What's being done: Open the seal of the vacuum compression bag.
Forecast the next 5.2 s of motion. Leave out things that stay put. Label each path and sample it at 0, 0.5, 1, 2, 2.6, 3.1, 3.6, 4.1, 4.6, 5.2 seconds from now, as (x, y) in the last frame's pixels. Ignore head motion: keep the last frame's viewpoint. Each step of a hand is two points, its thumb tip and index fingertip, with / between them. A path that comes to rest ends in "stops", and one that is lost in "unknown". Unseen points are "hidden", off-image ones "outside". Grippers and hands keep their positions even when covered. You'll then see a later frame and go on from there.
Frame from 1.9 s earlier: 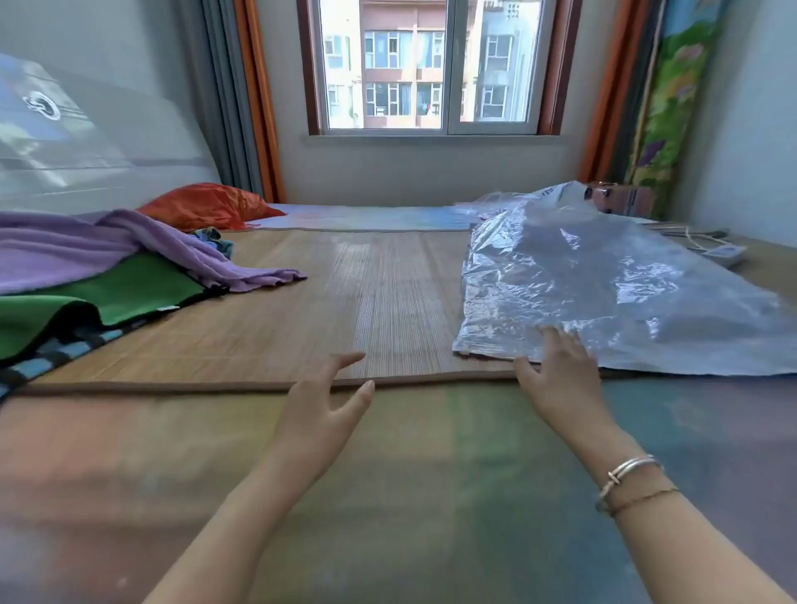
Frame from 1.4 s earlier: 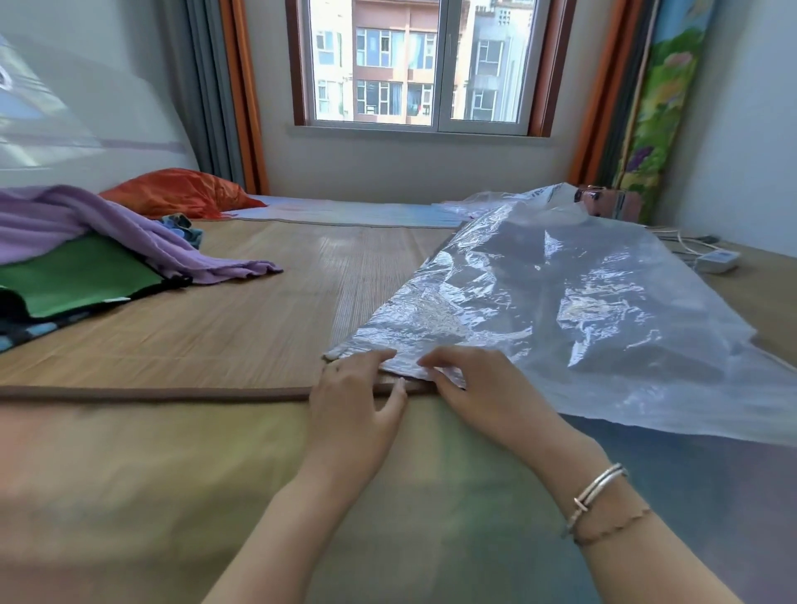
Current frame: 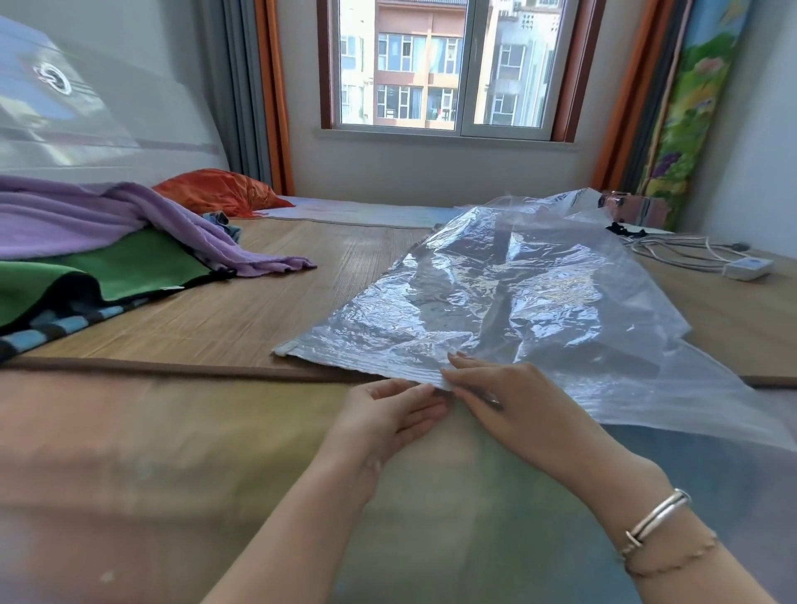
clear plastic compression bag: (529, 305) (534, 307) (530, 310) (537, 317) (548, 318) (548, 313) (542, 314) (537, 317) (542, 319) (550, 324)
left hand: (435, 388)/(438, 390) (440, 380)/(443, 384) (451, 382)/(445, 381) (432, 371)/(444, 380) (462, 365)/(443, 394) (438, 367)/(445, 394) (430, 367)/(441, 385) (421, 372)/(428, 392) (429, 371)/(417, 394) (426, 377)/(425, 392)
right hand: (451, 384)/(434, 378) (452, 381)/(438, 383) (457, 380)/(462, 388) (442, 378)/(444, 384) (458, 374)/(447, 373) (454, 362)/(447, 365) (447, 359)/(453, 368) (437, 380)/(443, 383) (437, 362)/(445, 369) (434, 373)/(437, 377)

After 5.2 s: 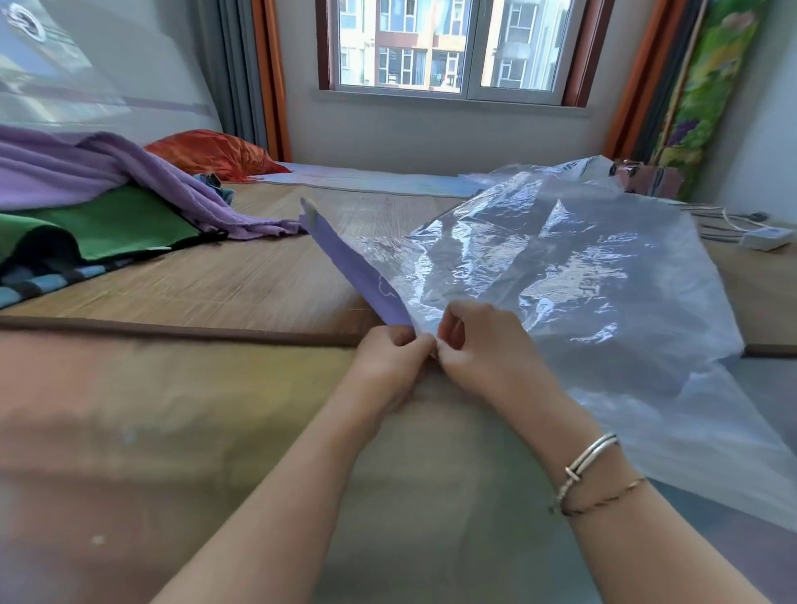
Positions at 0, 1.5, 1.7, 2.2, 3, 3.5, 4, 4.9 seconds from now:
clear plastic compression bag: (567, 284) (573, 265) (579, 239) (501, 242) (479, 237) (483, 252) (423, 236) (357, 252)
left hand: (428, 341)/(428, 356) (456, 322)/(424, 288) (426, 314)/(405, 268) (474, 331)/(429, 305) (443, 335)/(447, 269) (531, 347)/(491, 241) (447, 314)/(439, 315) (473, 339)/(409, 314)
right hand: (437, 336)/(440, 340) (495, 325)/(507, 311) (513, 269)/(519, 269) (452, 295)/(481, 288) (512, 184)/(523, 234) (524, 330)/(556, 301) (594, 209)/(612, 239) (558, 267)/(581, 311)

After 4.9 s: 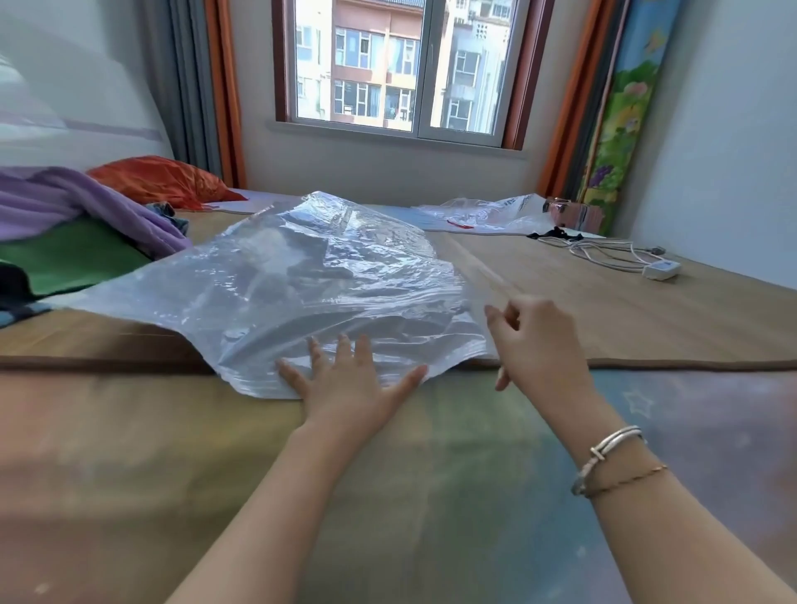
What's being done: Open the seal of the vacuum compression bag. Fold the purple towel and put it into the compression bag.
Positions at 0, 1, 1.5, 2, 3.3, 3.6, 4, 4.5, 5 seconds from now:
clear plastic compression bag: (318, 286) (389, 286) (436, 269) (436, 284) (430, 279) (430, 279) (430, 279) (430, 279) (441, 230)
light purple towel: (56, 202) (56, 202) (56, 202) (56, 202) (56, 202) (56, 202) outside outside (236, 256)
left hand: (422, 364)/(366, 343) (352, 339)/(329, 354) (286, 256)/(287, 283) (329, 364)/(327, 345) (194, 334)/(197, 297) outside/(5, 262) outside (95, 208)/(114, 201) (338, 281)/(334, 270)
right hand: (487, 302)/(505, 338) (380, 346)/(390, 347) (397, 355)/(392, 374) (361, 373)/(361, 347) (327, 311)/(333, 334) (184, 311)/(183, 310) (124, 287)/(129, 279) (269, 301)/(279, 285) (363, 282)/(361, 290)

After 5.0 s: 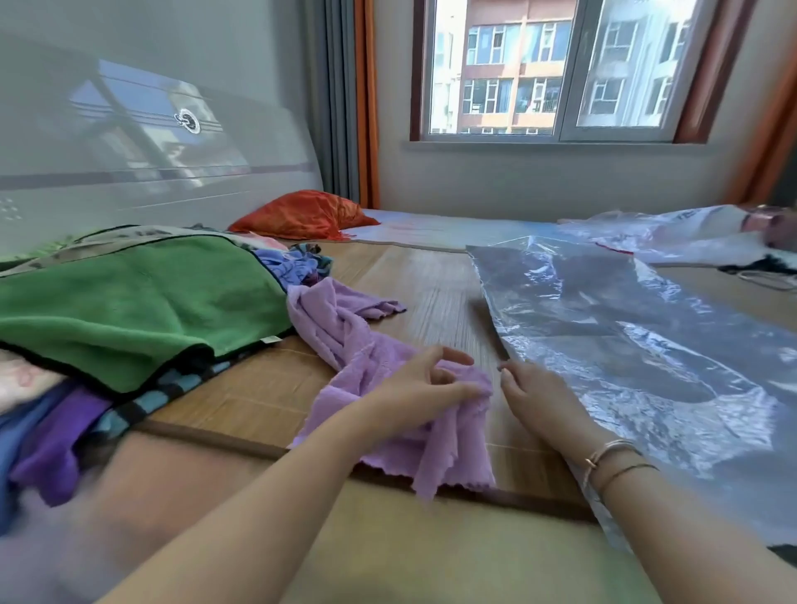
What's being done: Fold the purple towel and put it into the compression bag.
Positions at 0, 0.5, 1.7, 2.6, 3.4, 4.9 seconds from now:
clear plastic compression bag: (641, 355) (624, 351) stops
light purple towel: (380, 380) (386, 408) (360, 388) (341, 359) (384, 483) (384, 487)
left hand: (484, 389)/(479, 367) (360, 430)/(327, 415) (294, 335)/(308, 342) (249, 405)/(265, 416) (363, 346)/(370, 360) (330, 391)/(340, 373)
right hand: (506, 368)/(502, 371) (426, 440)/(460, 382) (455, 351)/(444, 368) (475, 401)/(469, 400) (373, 397)/(362, 358) (399, 387)/(394, 399)

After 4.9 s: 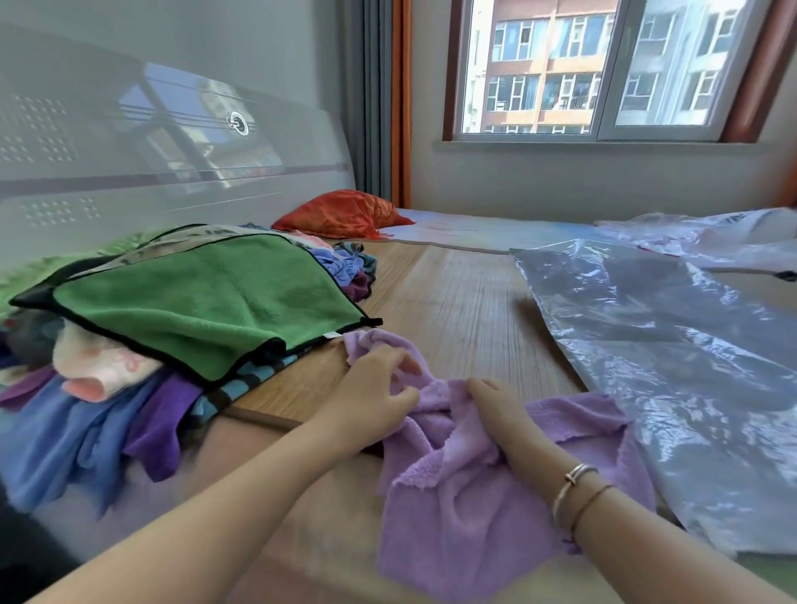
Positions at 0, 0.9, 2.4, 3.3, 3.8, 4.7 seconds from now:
light purple towel: (473, 479) (470, 469) (426, 475) (442, 483) (456, 501) (471, 477)
left hand: (409, 387)/(416, 370) (448, 328)/(429, 333) (413, 348)/(399, 349) (443, 302)/(431, 314) (479, 323)/(484, 337) (198, 253)/(255, 245)
right hand: (468, 386)/(466, 397) (440, 332)/(449, 331) (449, 376)/(437, 371) (464, 342)/(465, 341) (512, 318)/(513, 317) outside

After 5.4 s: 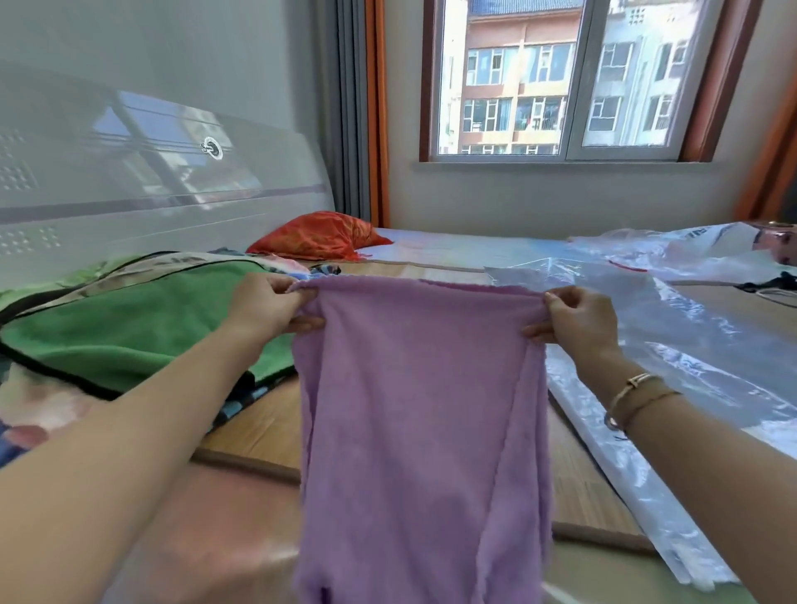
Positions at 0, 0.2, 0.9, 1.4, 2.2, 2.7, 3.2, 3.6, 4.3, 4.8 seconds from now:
light purple towel: (423, 442) (417, 420) (412, 436) (412, 431) (417, 493) (416, 497) (416, 445) (417, 442) (487, 445) (401, 473)
left hand: (313, 294)/(317, 297) (341, 322)/(332, 312) (372, 500)/(332, 498) (274, 445)/(271, 448) outside/(277, 565) (233, 534)/(225, 523) (297, 383)/(292, 389) (304, 388)/(296, 357) (512, 447)/(492, 413) (332, 387)/(350, 415)
right hand: (551, 294)/(543, 300) (493, 320)/(507, 299) (454, 484)/(490, 451) (554, 416)/(543, 430) outside/(573, 547) (615, 544)/(639, 571) (528, 389)/(537, 405) (499, 391)/(533, 381) (572, 383)/(559, 396) (380, 378)/(387, 374)

